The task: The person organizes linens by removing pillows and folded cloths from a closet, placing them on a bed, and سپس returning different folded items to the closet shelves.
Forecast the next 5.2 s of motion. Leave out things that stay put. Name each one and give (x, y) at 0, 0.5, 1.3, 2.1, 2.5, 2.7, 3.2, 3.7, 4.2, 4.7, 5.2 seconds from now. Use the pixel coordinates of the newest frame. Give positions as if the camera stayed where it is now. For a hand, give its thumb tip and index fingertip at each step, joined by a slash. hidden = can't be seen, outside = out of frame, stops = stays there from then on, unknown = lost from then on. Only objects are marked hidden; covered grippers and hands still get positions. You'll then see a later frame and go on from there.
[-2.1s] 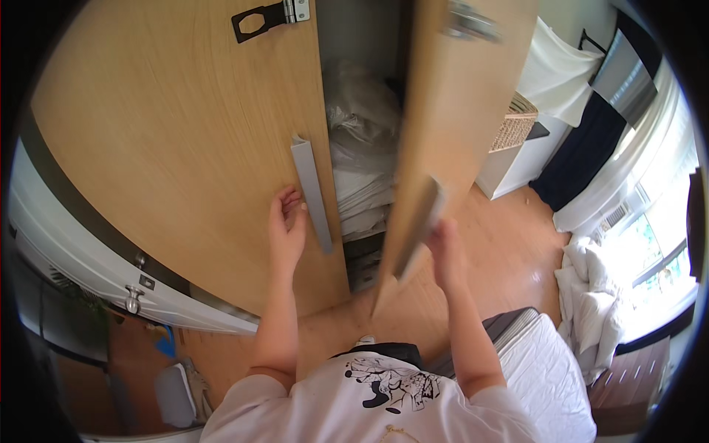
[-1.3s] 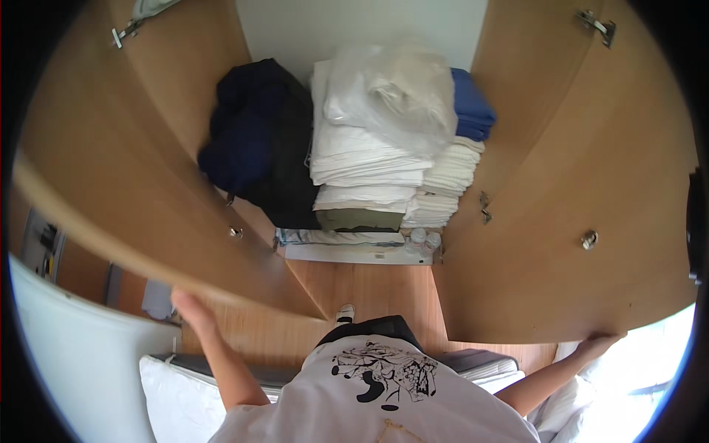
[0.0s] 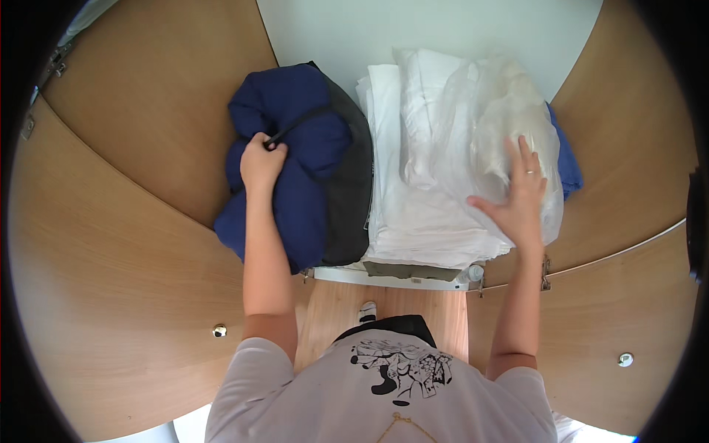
navy and black bedding bag: (297, 166) (263, 257) (313, 339) (287, 286) stops
cream bedding in clear plastic bag: (504, 144) (516, 154) (504, 148) (508, 157) (509, 150) (489, 166) (341, 302) (316, 255) (323, 219) (331, 213) (315, 215)
left hand: (277, 148)/(269, 146) (174, 307)/(168, 345) (312, 350)/(309, 348) (483, 121)/(455, 97) (511, 133)/(469, 108) (453, 196)/(434, 178) (328, 343)/(332, 326) (303, 291)/(311, 282) (327, 244)/(329, 243) (345, 242)/(333, 238) (398, 191)/(366, 167)
right hand: (480, 190)/(509, 144) (479, 176)/(490, 140) (489, 174)/(507, 148) (557, 178)/(538, 175) (534, 170)/(548, 155) (527, 210)/(540, 164) (379, 298)/(359, 259) (353, 261)/(351, 227) (344, 231)/(367, 214) (355, 229)/(366, 216) (508, 162)/(520, 155)

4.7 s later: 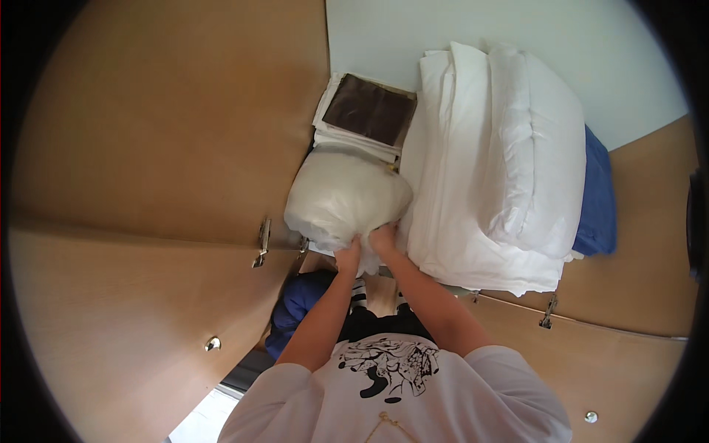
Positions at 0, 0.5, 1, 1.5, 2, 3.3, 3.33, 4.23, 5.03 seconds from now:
cream bedding in clear plastic bag: (346, 199) (335, 212) (335, 212) (335, 212) (335, 212) (340, 195) (341, 195) (328, 324) (297, 307)
small white pillow: (537, 150) (537, 150) (475, 196) (348, 362) (307, 306) stops
left hand: (356, 236)/(343, 228) (459, 226)/(424, 181) (405, 225)/(402, 210) (357, 393)/(359, 378) (358, 356)/(345, 351) (340, 371)/(335, 365) (338, 369)/(333, 363) (290, 352)/(289, 339) (283, 346)/(274, 352)
right hand: (370, 222)/(384, 209) (573, 225)/(584, 219) (505, 275)/(533, 229) (368, 352)/(349, 324) (323, 317)/(315, 300) (357, 203)/(362, 202) (358, 203)/(362, 202) (364, 320)/(358, 298) (318, 299)/(317, 271)

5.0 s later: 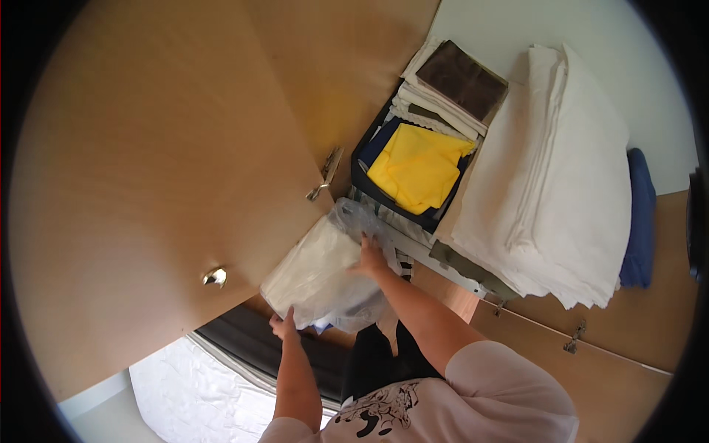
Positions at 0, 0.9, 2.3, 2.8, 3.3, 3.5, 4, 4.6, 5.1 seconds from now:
cream bedding in clear plastic bag: (327, 269) (346, 257) (328, 255) stops
folded white sheet: (565, 177) (565, 177) (599, 201) (604, 207) (612, 214) (646, 213) outside outside outside
folded white sheet: hidden hidden hidden hidden hidden (616, 289) (616, 289) (579, 233) (681, 305)
left hand: (293, 308)/(279, 313) (319, 292)/(291, 299) (522, 221)/(512, 210) (518, 229)/(500, 207) (619, 263)/(612, 239) (671, 217)/(661, 198) unknown
right hand: (355, 266)/(363, 236) (386, 256)/(389, 232) (680, 221)/(666, 205) (614, 270)/(624, 260) (633, 258)/(632, 240) (622, 260)/(620, 248) (592, 266)/(592, 258) (593, 260)/(604, 254) (682, 208)/(676, 179)

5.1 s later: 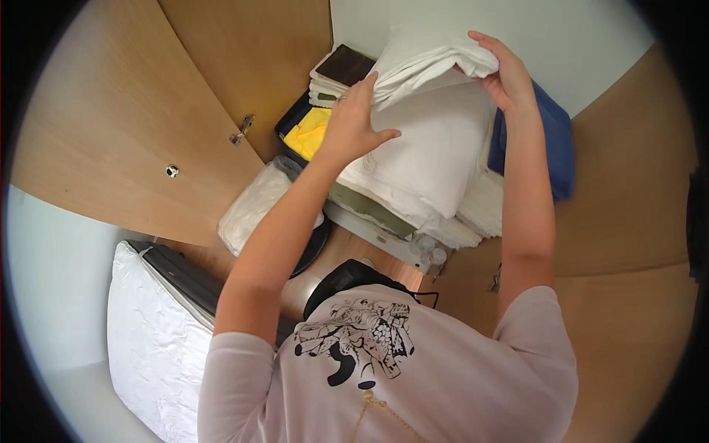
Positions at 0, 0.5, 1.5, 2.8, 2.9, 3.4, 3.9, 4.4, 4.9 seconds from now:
folded white sheet: (432, 61) (287, 32) outside hidden hidden (218, 396) stops
folded white sheet: (427, 150) (427, 150) (427, 150) (421, 115) (425, 108) (435, 110) (423, 115) (457, 116) (468, 113)
left hand: (388, 118)/(376, 78) outside outside (352, 117)/(357, 125) (355, 107)/(365, 115) (340, 127)/(346, 125) (338, 125)/(347, 125) (355, 143)/(333, 137) (397, 106)/(391, 109)

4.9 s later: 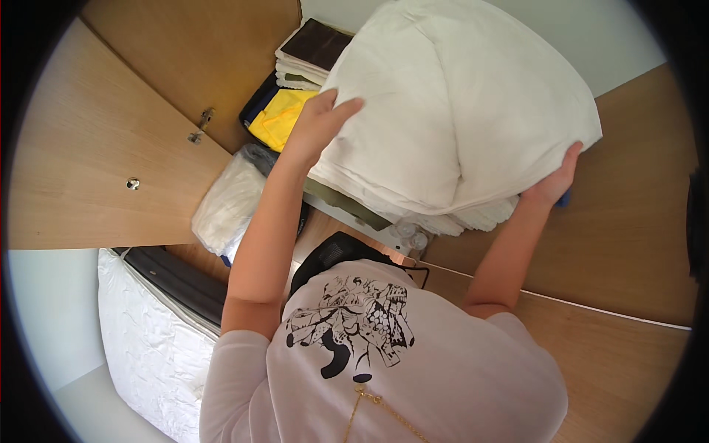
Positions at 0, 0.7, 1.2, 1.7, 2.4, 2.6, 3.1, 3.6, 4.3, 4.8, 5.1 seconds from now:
folded white sheet: (454, 111) (460, 112) (413, 107) (386, 85) (518, 70) (268, 135) (172, 342) stops
folded white sheet: hidden hidden hidden hidden (326, 194) (326, 194) (326, 194) (326, 194) (360, 137) (350, 167) (347, 163)
beige fleece blanket: hidden hidden hidden hidden (247, 325) (247, 325) (247, 325) (247, 325) (414, 62) (381, 87) (384, 94)
left hand: (366, 101)/(361, 100) (409, 166)/(414, 158) (359, 151)/(328, 124) (299, 131)/(296, 134) (224, 196)/(241, 178) (183, 274)/(226, 233) (175, 387)/(172, 368) (241, 315)/(245, 312) (362, 171)/(354, 174) (383, 149)/(380, 154) (382, 143)/(366, 156)
right hand: (574, 141)/(554, 115) (562, 152)/(566, 146) (438, 94)/(447, 85) (348, 151)/(335, 110) (551, 32)/(547, 6) (271, 50)/outside (188, 402)/(173, 411) (331, 169)/(312, 137) (459, 55)/(462, 28) (393, 148)/(388, 128) (422, 188)/(420, 203)

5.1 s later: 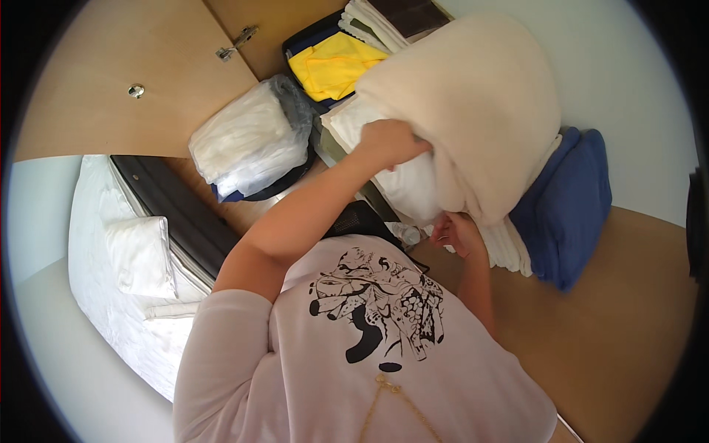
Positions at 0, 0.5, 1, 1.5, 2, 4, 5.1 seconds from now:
folded white sheet: (168, 323) (168, 323) hidden hidden hidden (199, 352) (190, 350)
folded white sheet: (393, 161) (392, 156) (433, 150) (477, 40) (95, 244) (113, 357) (100, 350)
beige fleece blanket: (471, 111) (467, 109) (501, 86) (635, 141) (490, 91) hidden hidden
left hand: (434, 149)/(410, 151) (430, 173)/(427, 157) (431, 174)/(438, 164) outside (41, 231)/(29, 198) (194, 339)/(201, 348) (214, 347)/(218, 340)
right hand: (449, 206)/(439, 219) (500, 184)/(488, 163) (582, 134)/(571, 114) (650, 137)/(642, 114) (518, 154)/(508, 140) (95, 330)/(91, 329) (114, 304)/(110, 318)

